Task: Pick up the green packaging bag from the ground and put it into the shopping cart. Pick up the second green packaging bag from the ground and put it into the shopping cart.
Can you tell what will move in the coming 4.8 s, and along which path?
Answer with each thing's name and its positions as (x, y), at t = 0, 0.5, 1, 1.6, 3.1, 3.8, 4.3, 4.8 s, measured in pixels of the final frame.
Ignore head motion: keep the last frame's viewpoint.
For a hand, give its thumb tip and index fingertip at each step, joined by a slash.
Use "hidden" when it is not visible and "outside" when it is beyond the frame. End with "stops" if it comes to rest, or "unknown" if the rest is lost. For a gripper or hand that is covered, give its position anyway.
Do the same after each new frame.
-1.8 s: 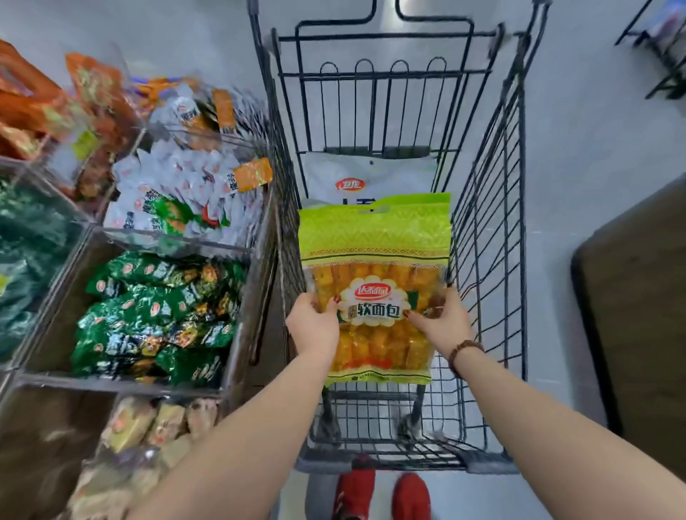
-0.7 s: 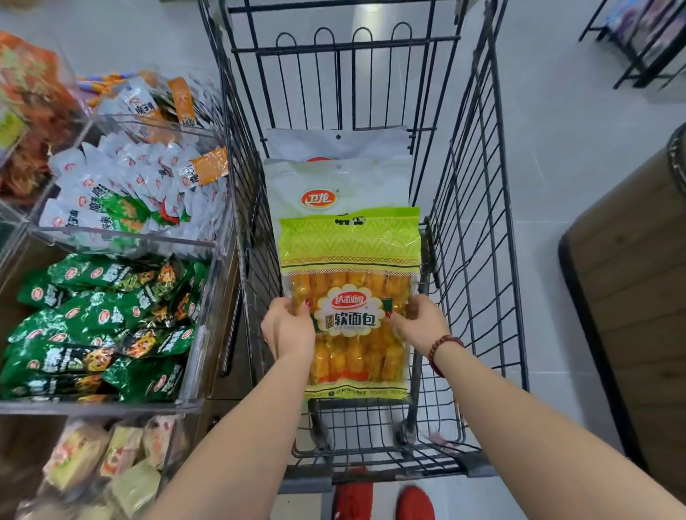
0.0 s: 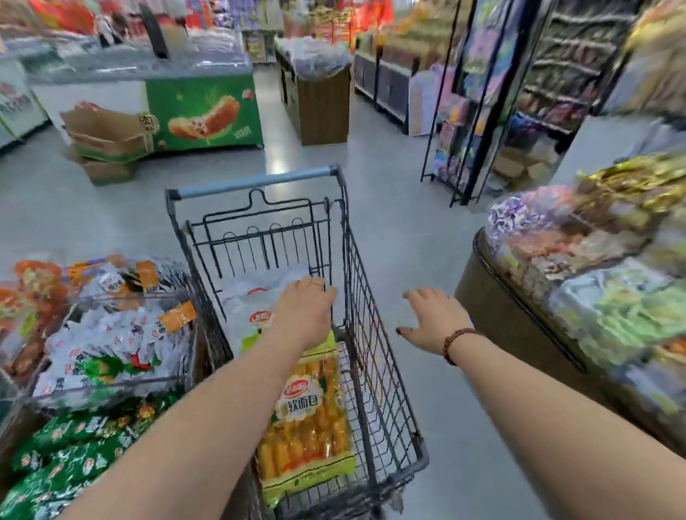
left hand: (328, 312)/(328, 291) (660, 394)/(663, 355) unknown
right hand: (395, 323)/(402, 289) outside unknown

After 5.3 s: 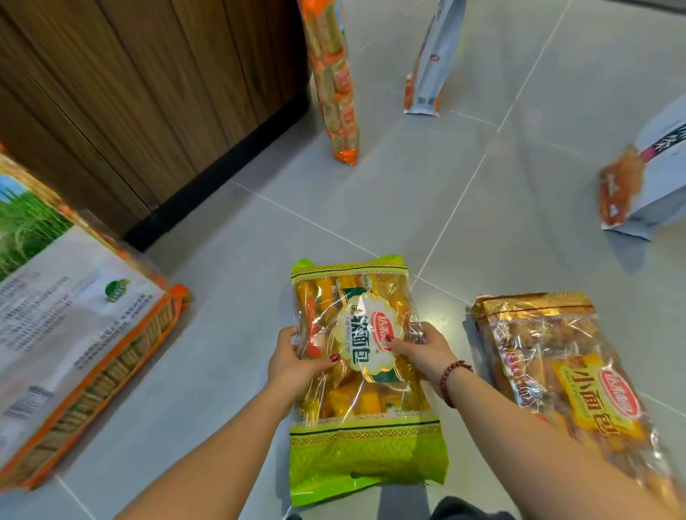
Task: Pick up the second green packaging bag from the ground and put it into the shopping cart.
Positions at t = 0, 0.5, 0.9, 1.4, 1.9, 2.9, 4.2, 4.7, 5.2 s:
green bread bag: (363, 373) (355, 286) hidden hidden hidden hidden hidden hidden hidden
left hand: (337, 361)/(307, 330) (322, 262)/(285, 221) unknown
right hand: (384, 344)/(401, 330) (397, 248)/(426, 240) unknown

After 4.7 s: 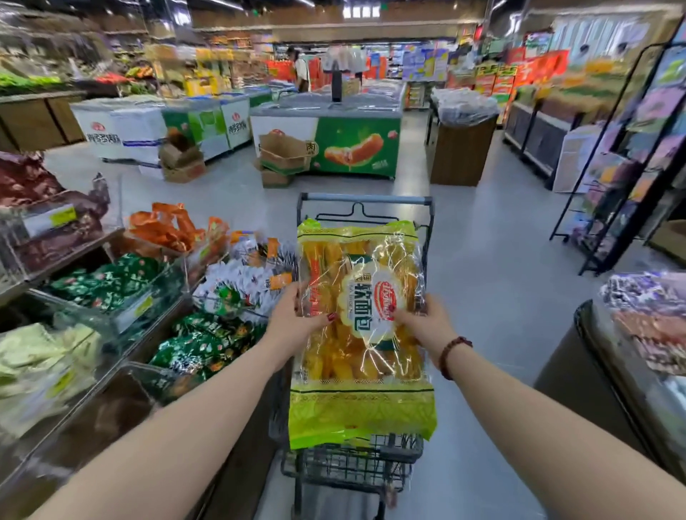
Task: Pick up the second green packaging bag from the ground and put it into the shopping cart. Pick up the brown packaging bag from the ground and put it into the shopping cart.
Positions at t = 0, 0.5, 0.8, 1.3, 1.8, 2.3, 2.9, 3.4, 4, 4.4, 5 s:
green bread bag: (361, 332) (333, 316) (334, 342) (340, 369) (338, 388) (334, 393) (334, 393) hidden hidden hidden hidden
left hand: (330, 322)/(306, 282) (317, 313)/(304, 294) (320, 339)/(308, 322) (324, 369)/(312, 356) (319, 378)/(306, 370) (323, 346)/(318, 328) (396, 325)/(413, 301) outside unknown
right hand: (381, 308)/(408, 300) (358, 321)/(377, 308) (356, 349)/(375, 340) (359, 379)/(373, 375) (358, 390)/(366, 389) (366, 348)/(373, 331) (435, 345)/(459, 323) unknown

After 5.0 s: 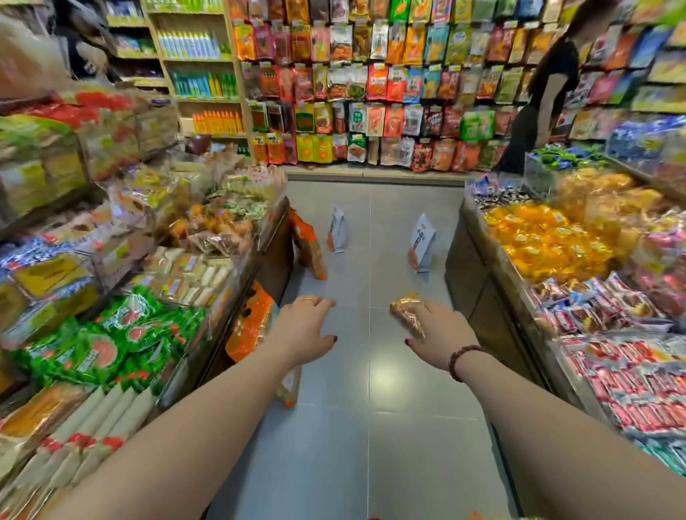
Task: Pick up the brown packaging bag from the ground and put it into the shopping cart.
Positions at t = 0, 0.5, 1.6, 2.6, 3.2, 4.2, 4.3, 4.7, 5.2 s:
brown bread bag: (412, 317) (412, 317) (412, 317) (423, 315) (425, 327) (424, 293) (424, 283) (431, 233) (481, 141)
left hand: (338, 331)/(335, 293) (377, 255)/(375, 234) (417, 210)/(418, 202) (404, 291)/(397, 288) (409, 301)/(399, 299) (415, 274)/(410, 269) (416, 264)/(411, 259) (426, 214)/(423, 211) (477, 121)/(470, 114)
right hand: (402, 339)/(408, 310) (429, 258)/(434, 245) (451, 220)/(458, 215) (432, 293)/(437, 291) (426, 308)/(431, 306) (431, 279)/(436, 279) (431, 269)/(437, 270) (442, 217)/(446, 217) (494, 129)/(508, 131)

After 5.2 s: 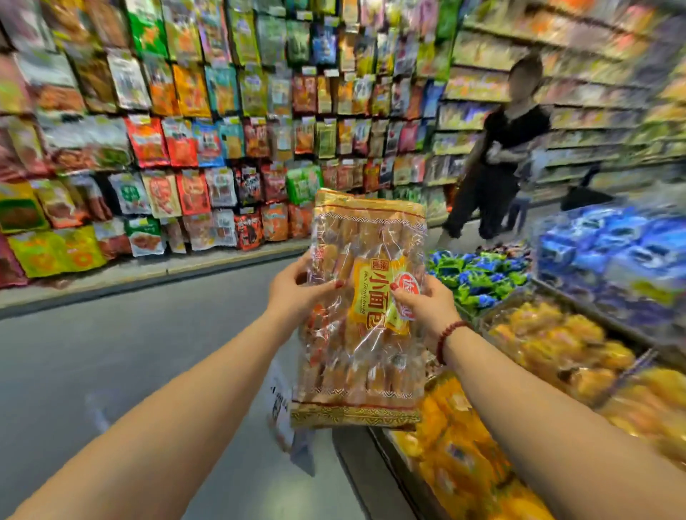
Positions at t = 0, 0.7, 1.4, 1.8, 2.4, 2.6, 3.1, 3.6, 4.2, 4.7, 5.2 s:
brown bread bag: (361, 309) outside hidden hidden hidden hidden hidden hidden hidden hidden hidden
left hand: (345, 284)/(317, 253) outside unknown
right hand: (386, 291)/(408, 278) outside unknown

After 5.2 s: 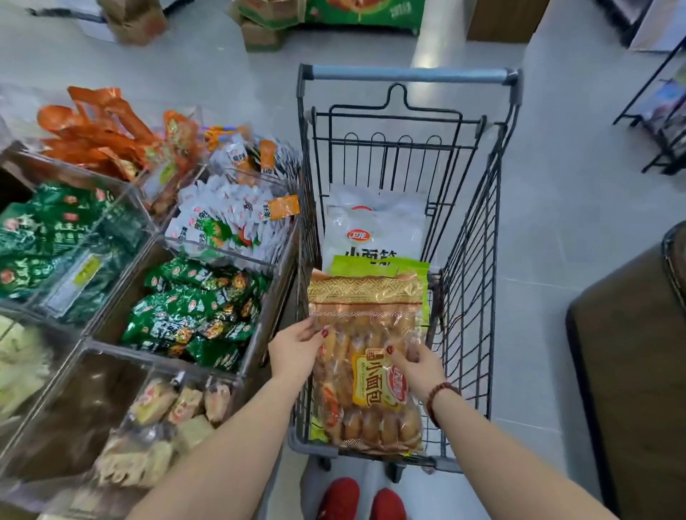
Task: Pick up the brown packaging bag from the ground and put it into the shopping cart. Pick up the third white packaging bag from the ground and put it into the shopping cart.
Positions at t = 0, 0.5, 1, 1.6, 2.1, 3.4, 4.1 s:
brown bread bag: (366, 362) (366, 368) (399, 416) (399, 416) hidden hidden hidden
left hand: (326, 334)/(312, 321) (324, 315)/(315, 299) (453, 301)/(461, 264) outside unknown
right hand: (390, 351)/(403, 349) (406, 342)/(421, 332) (529, 330)/(561, 304) unknown

